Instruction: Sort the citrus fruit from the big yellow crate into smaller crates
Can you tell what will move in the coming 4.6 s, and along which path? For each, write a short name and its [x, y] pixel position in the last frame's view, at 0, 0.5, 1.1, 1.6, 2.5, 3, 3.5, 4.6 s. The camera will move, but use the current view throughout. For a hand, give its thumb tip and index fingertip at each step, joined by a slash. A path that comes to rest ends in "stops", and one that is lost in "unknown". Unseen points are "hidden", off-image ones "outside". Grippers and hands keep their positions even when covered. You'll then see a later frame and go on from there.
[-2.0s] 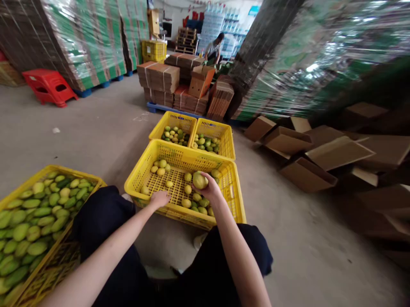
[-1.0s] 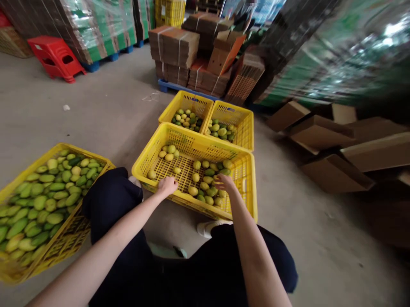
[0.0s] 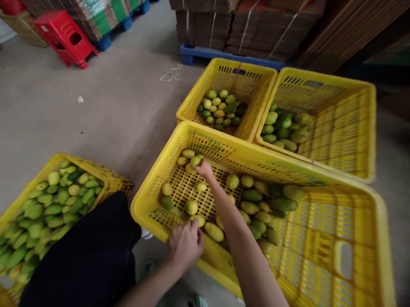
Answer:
large ridged green citrus fruit: [196, 161] [208, 241] [207, 237] [205, 235] hidden hidden hidden outside
small yellow lemon: [201, 186] [201, 186] [210, 186] [220, 187] hidden hidden hidden hidden
left hand: [198, 231]/[198, 224] [212, 253]/[209, 216] [210, 247]/[204, 219] [208, 245]/[202, 215] outside/[288, 241] unknown
right hand: [190, 167]/[199, 161] [206, 228]/[205, 236] [201, 194]/[195, 183] [214, 191]/[221, 186] unknown

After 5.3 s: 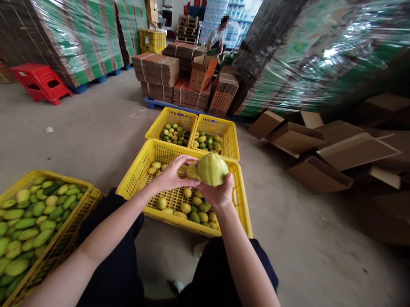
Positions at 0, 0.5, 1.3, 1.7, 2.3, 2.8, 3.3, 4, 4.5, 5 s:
large ridged green citrus fruit: [212, 169] [220, 162] [210, 164] [210, 166] [205, 172] [203, 173] [208, 163] [207, 163] [200, 163] [201, 170]
small yellow lemon: [192, 172] [189, 157] [190, 159] [187, 164] [186, 168] [185, 167] [187, 161] [189, 159] [181, 160] [180, 166]
left hand: [199, 184]/[199, 162] [194, 168]/[190, 148] [191, 165]/[197, 152] [192, 159]/[189, 160] [190, 153]/[187, 172] [188, 152]/[187, 173] [191, 170]/[186, 149] [191, 168]/[189, 152] [188, 161]/[185, 153] [179, 155]/[179, 161]
right hand: [226, 169]/[196, 153] [208, 166]/[220, 150] [208, 168]/[213, 151] [206, 165]/[210, 157] [209, 156]/[195, 168] [208, 158]/[196, 173] [202, 165]/[214, 155] [201, 169]/[211, 153] [208, 160]/[205, 159] [204, 160]/[203, 160]

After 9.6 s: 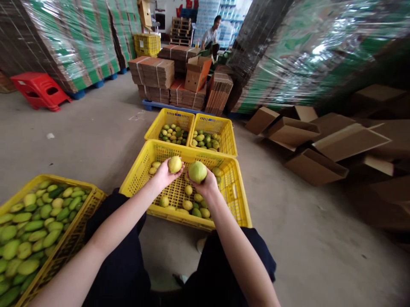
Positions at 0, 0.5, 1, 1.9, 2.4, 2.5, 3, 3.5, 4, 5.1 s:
large ridged green citrus fruit: [197, 171] [197, 173] [198, 171] [198, 170] [199, 163] [200, 164] [200, 162] [200, 160] [197, 165] [209, 178]
small yellow lemon: [175, 165] [175, 164] [176, 163] [178, 166] [180, 160] [180, 160] [178, 157] [178, 156] [173, 159] [164, 198]
left hand: [173, 159]/[180, 157] [173, 156]/[180, 159] [174, 155]/[181, 154] [172, 146]/[174, 153] [174, 150]/[177, 147] [174, 151]/[177, 147] [178, 149]/[177, 148] [175, 151]/[177, 146] [172, 147]/[174, 150] [171, 186]/[171, 189]
right hand: [202, 165]/[200, 164] [200, 163]/[197, 163] [200, 161]/[197, 161] [205, 155]/[205, 158] [207, 153]/[205, 150] [207, 154]/[206, 151] [209, 154]/[205, 152] [204, 155]/[200, 151] [204, 151]/[197, 153] [216, 173]/[216, 173]

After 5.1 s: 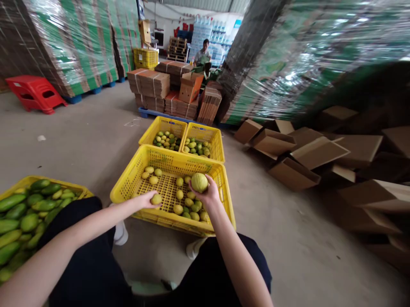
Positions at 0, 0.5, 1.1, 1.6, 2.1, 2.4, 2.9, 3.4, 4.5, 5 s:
large ridged green citrus fruit: [199, 182] [197, 186] [197, 176] [208, 141] stops
small yellow lemon: [156, 199] [174, 136] hidden hidden hidden hidden hidden hidden hidden hidden
large yellow lemon: [204, 174] [204, 174] [204, 174] [204, 174] [204, 172] [203, 172] [150, 185] [148, 183] [147, 182] [160, 163]
medium yellow lemon: [180, 194] [180, 194] [180, 194] [180, 194] [180, 194] [180, 194] [180, 194] [180, 194] [176, 184] [195, 179]
left hand: [163, 188]/[162, 190] [157, 150]/[158, 151] [152, 195]/[148, 199] [149, 196]/[147, 198] [150, 197]/[150, 200] [150, 195]/[151, 197] [158, 200]/[154, 181] [155, 195]/[150, 184] [157, 191]/[151, 183] [164, 160]/[169, 164]
right hand: [203, 175]/[203, 174] [205, 180]/[204, 180] [202, 164]/[200, 167] [203, 186]/[203, 188] [204, 176]/[206, 174] [201, 176]/[203, 174] [154, 187]/[156, 192] [178, 200]/[177, 199] [172, 191]/[175, 177] [185, 185]/[197, 170]

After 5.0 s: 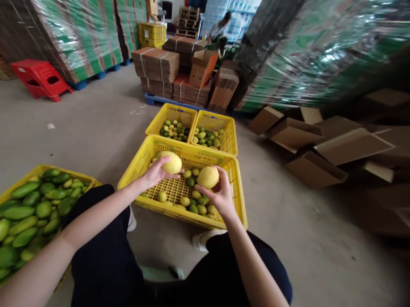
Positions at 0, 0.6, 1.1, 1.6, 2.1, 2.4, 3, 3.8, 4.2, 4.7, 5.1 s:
large yellow lemon: [170, 162] [175, 169] [183, 166] [186, 170] [182, 172] [182, 173] [192, 170] [204, 178] [202, 171] [207, 168] [206, 169]
medium yellow lemon: [208, 177] [199, 175] [203, 168] [206, 174] [199, 178] [198, 178] [190, 181] [187, 173] [184, 159] [187, 165] [188, 167]
left hand: [173, 157]/[178, 160] [185, 177]/[178, 164] [190, 174]/[186, 159] [190, 177]/[190, 159] [184, 158]/[188, 175] [184, 158]/[188, 176] [196, 174]/[192, 165] [190, 185]/[193, 167] [188, 169]/[188, 148] [182, 169]/[195, 157] [181, 169]/[196, 158]
right hand: [197, 185]/[210, 168] [193, 173]/[200, 170] [196, 168]/[198, 162] [201, 176]/[208, 164] [198, 167]/[197, 172] [197, 165]/[193, 174] [194, 166]/[188, 169] [214, 162]/[192, 166] [200, 168]/[202, 164] [198, 171]/[208, 158] [200, 172]/[207, 159]

